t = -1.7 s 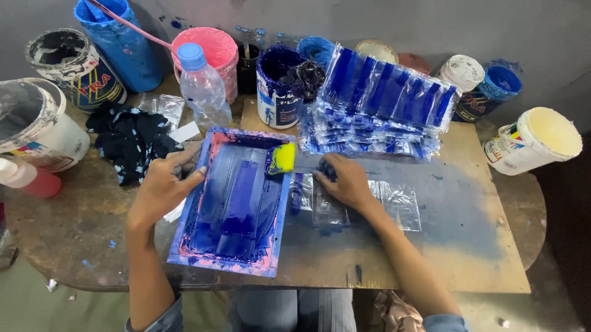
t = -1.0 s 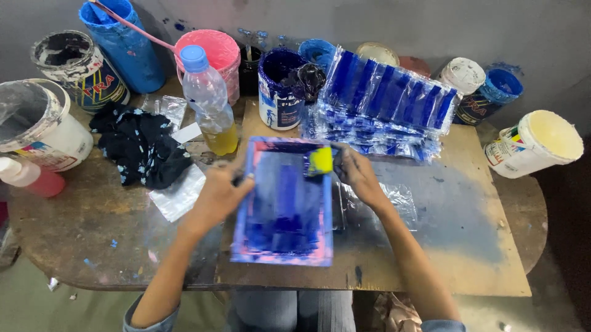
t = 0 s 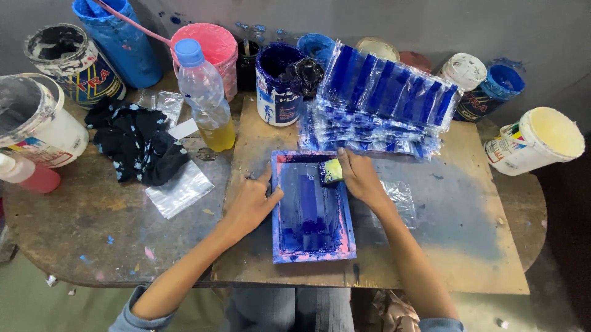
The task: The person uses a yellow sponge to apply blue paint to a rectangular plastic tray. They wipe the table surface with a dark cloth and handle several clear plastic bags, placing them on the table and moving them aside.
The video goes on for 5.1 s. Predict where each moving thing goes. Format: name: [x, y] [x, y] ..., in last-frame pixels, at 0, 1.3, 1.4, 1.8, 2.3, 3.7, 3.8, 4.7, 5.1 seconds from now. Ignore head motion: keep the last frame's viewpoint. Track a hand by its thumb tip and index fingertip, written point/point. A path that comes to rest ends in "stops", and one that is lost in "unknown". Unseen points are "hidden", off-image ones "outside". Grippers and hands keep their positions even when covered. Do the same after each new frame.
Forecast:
yellow sponge squeegee: [331, 171] [315, 172] [310, 173] [298, 171] [294, 178] [306, 239] [309, 226] [310, 228] [308, 205]
left hand: [282, 188]/[270, 166] [276, 178]/[279, 153] stops
right hand: [340, 150]/[337, 165] [325, 161]/[326, 150] [323, 163]/[320, 154] [317, 164]/[311, 160] [314, 172]/[310, 171] [330, 225]/[323, 224] [335, 215]/[328, 209] [319, 223]/[316, 212] [313, 202]/[312, 192]

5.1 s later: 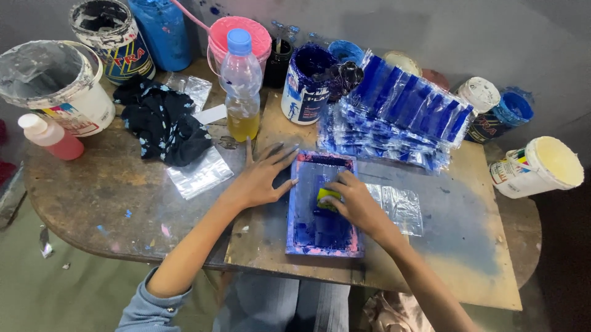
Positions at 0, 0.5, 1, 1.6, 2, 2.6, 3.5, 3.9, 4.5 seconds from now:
blue rectangular screen-printing frame: [323, 204] [323, 204] [323, 204] [323, 204] [326, 206] [323, 204] [322, 200] [324, 202] [288, 181]
yellow sponge squeegee: [329, 197] [330, 171] [351, 165] [358, 186] [366, 199] stops
clear plastic bag strip: [381, 205] [381, 205] [381, 205] [381, 205] [381, 205] [381, 205] [381, 205] [381, 205] [401, 258]
left hand: [296, 182]/[301, 152] [299, 180]/[303, 152] [299, 179]/[303, 149] [294, 165]/[289, 154] [306, 209]/[290, 189] [302, 204]/[288, 184] [301, 203]/[289, 187] [302, 201]/[292, 186] [262, 191]/[256, 182]
right hand: [326, 199]/[325, 190] [328, 172]/[329, 163] [347, 160]/[355, 147] [358, 162]/[368, 165] [362, 187]/[368, 180] [358, 194]/[361, 182] [356, 194]/[361, 176] [356, 195]/[358, 179] [358, 197]/[352, 188]

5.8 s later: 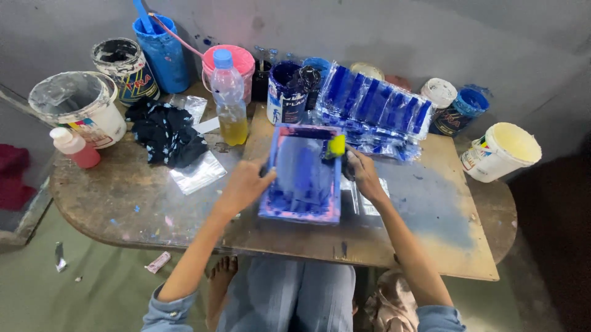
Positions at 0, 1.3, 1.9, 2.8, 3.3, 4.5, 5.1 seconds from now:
blue rectangular screen-printing frame: [302, 174] [318, 191] [319, 192] [317, 192] [315, 191] stops
left hand: [285, 173]/[274, 169] [291, 184]/[285, 159] [292, 184]/[286, 161] [293, 186]/[283, 164] [294, 185]/[282, 165] [292, 186]/[282, 166] [286, 160]/[284, 145]
right hand: [350, 153]/[337, 144] [347, 175]/[338, 167] stops

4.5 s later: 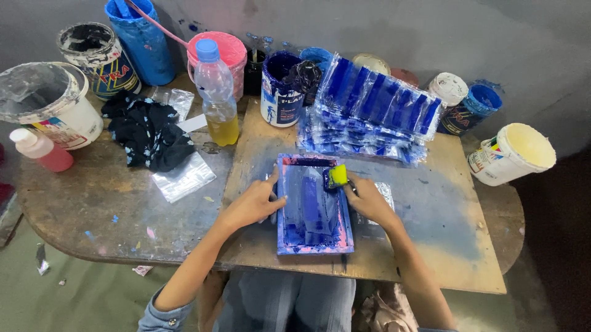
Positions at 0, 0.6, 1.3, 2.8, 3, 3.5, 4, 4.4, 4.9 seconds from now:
yellow sponge squeegee: [336, 176] [334, 178] [332, 170] [317, 206] [318, 191] [309, 171] [310, 203] [314, 223] [317, 237]
left hand: [288, 200]/[278, 175] [282, 173]/[280, 154] [283, 158]/[285, 153] [283, 160]/[283, 158] [282, 160]/[283, 158] [282, 158]/[281, 159] [282, 160]/[282, 158] stops
right hand: [344, 186]/[336, 173] [349, 185]/[335, 175] [343, 171]/[341, 158] [326, 213]/[321, 211] [328, 195]/[326, 193] [317, 173]/[314, 170] [321, 207]/[314, 208] [326, 237]/[318, 220] [337, 250]/[323, 232]

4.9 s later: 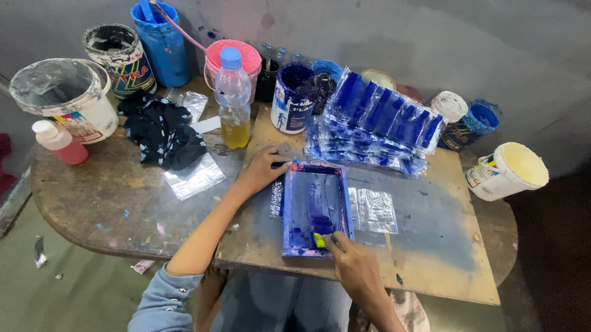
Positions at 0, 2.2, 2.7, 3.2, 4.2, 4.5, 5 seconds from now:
yellow sponge squeegee: [320, 240] [325, 247] [324, 245] [326, 215] [318, 173] [316, 174] [315, 182]

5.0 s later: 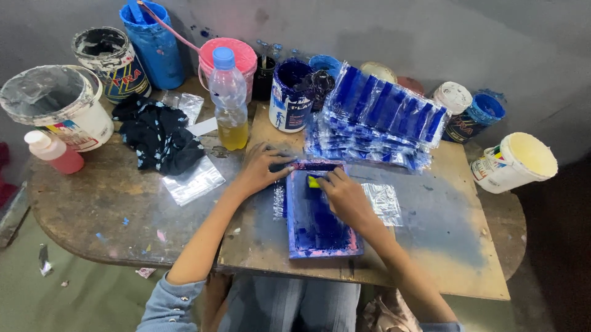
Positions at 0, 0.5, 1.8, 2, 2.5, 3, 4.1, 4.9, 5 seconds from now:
yellow sponge squeegee: [315, 182] [319, 216] [338, 177] stops
left hand: [292, 169]/[292, 161] [291, 170]/[291, 162] [277, 182]/[274, 174] [276, 181]/[274, 174] [280, 180]/[276, 177] [281, 179]/[281, 170] [279, 184]/[282, 170] stops
right hand: [327, 188]/[321, 185] [334, 225]/[324, 220] [343, 178]/[345, 162] [342, 177]/[344, 162] [344, 186]/[346, 163] [345, 197]/[346, 170] [349, 194]/[349, 172] stops

